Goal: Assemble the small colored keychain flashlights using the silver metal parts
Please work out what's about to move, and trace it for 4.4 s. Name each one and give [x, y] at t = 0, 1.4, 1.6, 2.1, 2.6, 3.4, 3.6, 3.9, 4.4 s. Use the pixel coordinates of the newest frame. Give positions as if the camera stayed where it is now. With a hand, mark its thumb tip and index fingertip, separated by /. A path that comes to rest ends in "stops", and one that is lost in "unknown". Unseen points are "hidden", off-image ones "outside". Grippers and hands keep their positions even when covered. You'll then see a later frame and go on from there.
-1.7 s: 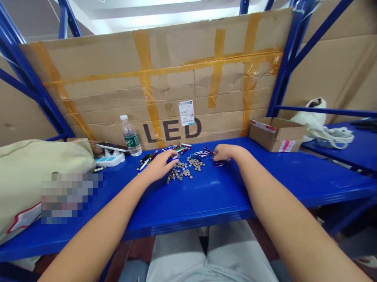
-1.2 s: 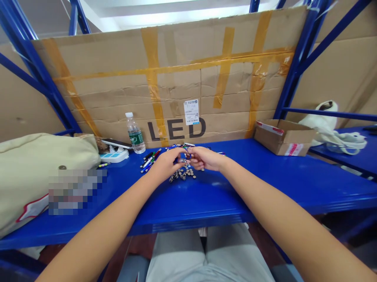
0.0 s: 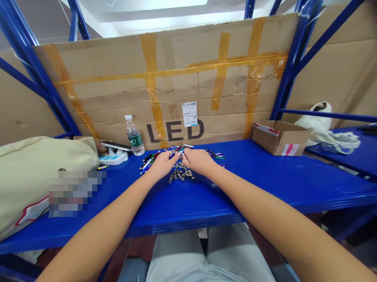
green flashlight body: hidden hidden hidden [162, 158] [165, 162] [179, 159] [179, 158] [178, 154] [174, 157]
left hand: [181, 154]/[177, 162] [179, 148]/[179, 146] [170, 150]/[170, 150] [165, 162]/[159, 161] [163, 163]/[161, 162] [182, 162]/[184, 160] [181, 160]/[183, 158] [179, 157]/[181, 154] [176, 159]/[177, 156]
right hand: [184, 156]/[187, 155] [204, 148]/[204, 150] [203, 151]/[203, 152] [204, 170]/[205, 169] [204, 168]/[202, 166] [187, 157]/[186, 156] [186, 156]/[185, 154] [187, 155]/[184, 152] [193, 158]/[192, 156]

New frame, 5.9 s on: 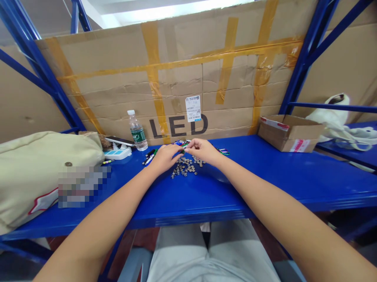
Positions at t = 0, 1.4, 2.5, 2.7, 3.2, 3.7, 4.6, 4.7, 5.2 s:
green flashlight body: [180, 151] [180, 154] [172, 144] [168, 141] [163, 141] [160, 140] [181, 148] [181, 148] [184, 149]
left hand: [183, 154]/[184, 151] [182, 157]/[184, 153] [175, 148]/[174, 145] [172, 145]/[171, 142] [165, 145]/[164, 143] [163, 144]/[162, 142] [180, 152]/[183, 151] [180, 152]/[184, 151] [181, 152]/[185, 148]
right hand: [185, 149]/[188, 149] [193, 156]/[192, 157] [208, 146]/[206, 145] [202, 151]/[200, 151] [195, 154]/[193, 155] [181, 161]/[177, 163] [186, 145]/[187, 147] [187, 144]/[190, 149] [189, 148]/[191, 152]

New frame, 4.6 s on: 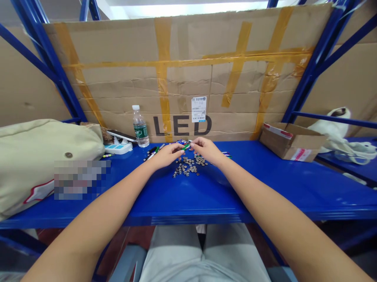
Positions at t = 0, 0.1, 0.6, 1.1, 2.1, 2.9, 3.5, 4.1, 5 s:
green flashlight cap with keychain clip: hidden hidden hidden hidden hidden [227, 155] [200, 155] [191, 150] [190, 150]
left hand: [184, 152]/[186, 150] [184, 151]/[187, 150] [185, 151]/[189, 148] [185, 152]/[188, 149] [187, 146]/[187, 155] [187, 153]/[186, 152] [188, 150]/[186, 149] [191, 150]/[184, 157] [191, 153]/[187, 159]
right hand: [191, 144]/[191, 146] [192, 144]/[194, 149] [193, 148]/[195, 152] [191, 145]/[193, 153] [192, 141]/[199, 152] [225, 159]/[232, 159] [200, 154]/[200, 151] [191, 154]/[193, 155] [191, 150]/[192, 154]

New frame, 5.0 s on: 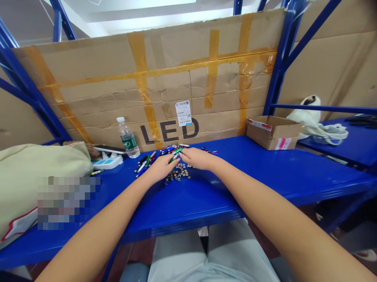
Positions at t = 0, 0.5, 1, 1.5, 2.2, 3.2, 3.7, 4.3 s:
green flashlight body: [173, 159] [173, 160] [173, 160] [174, 146] [170, 153] [170, 153] [170, 153] hidden
purple flashlight body: hidden hidden hidden hidden hidden [161, 166] [167, 159] [168, 161]
left hand: [180, 159]/[177, 164] [178, 161]/[173, 166] [179, 159]/[174, 165] [176, 146]/[173, 146] [162, 164]/[158, 160] [161, 168]/[159, 168] [167, 162]/[170, 157] [171, 165]/[172, 162]
right hand: [179, 155]/[182, 159] [180, 156]/[182, 159] [181, 160]/[184, 164] [193, 151]/[193, 153] [189, 154]/[189, 155] [191, 170]/[188, 166] [190, 167]/[190, 166] [177, 157]/[175, 157]

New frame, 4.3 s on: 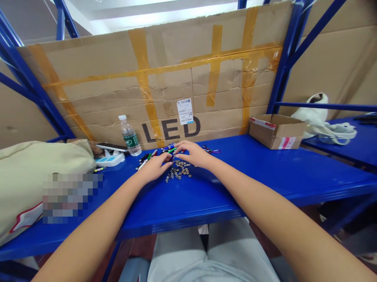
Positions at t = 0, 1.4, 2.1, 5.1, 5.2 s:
right hand: [178, 155]/[176, 155] [176, 160]/[175, 158] [186, 164]/[184, 164] [176, 183]/[172, 187] [173, 172]/[171, 173]

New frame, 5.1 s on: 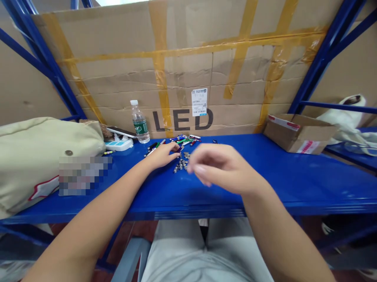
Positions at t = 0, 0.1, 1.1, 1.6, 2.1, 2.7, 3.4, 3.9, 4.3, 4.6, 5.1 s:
purple flashlight body: [176, 151] [176, 151] [181, 151] [180, 152] [180, 152] [183, 152] [183, 152] [184, 147] [186, 145] [180, 143] [180, 149]
left hand: [180, 154]/[180, 151] [179, 154]/[179, 151] [183, 155]/[183, 152] [182, 155]/[185, 152] [182, 155]/[185, 152] [184, 153]/[184, 154] [184, 154]/[185, 151] [185, 150]/[185, 147] [185, 149]/[185, 146] [182, 145]/[183, 142] [183, 150]/[182, 148]
right hand: [194, 174]/[189, 177] [187, 162]/[184, 163] [193, 149]/[192, 150] [195, 151]/[195, 153] [197, 152]/[197, 153] [194, 152]/[194, 155] [191, 152]/[193, 155] [188, 145]/[191, 152] [189, 140]/[192, 153] [204, 143]/[205, 147] [228, 149]/[230, 152]

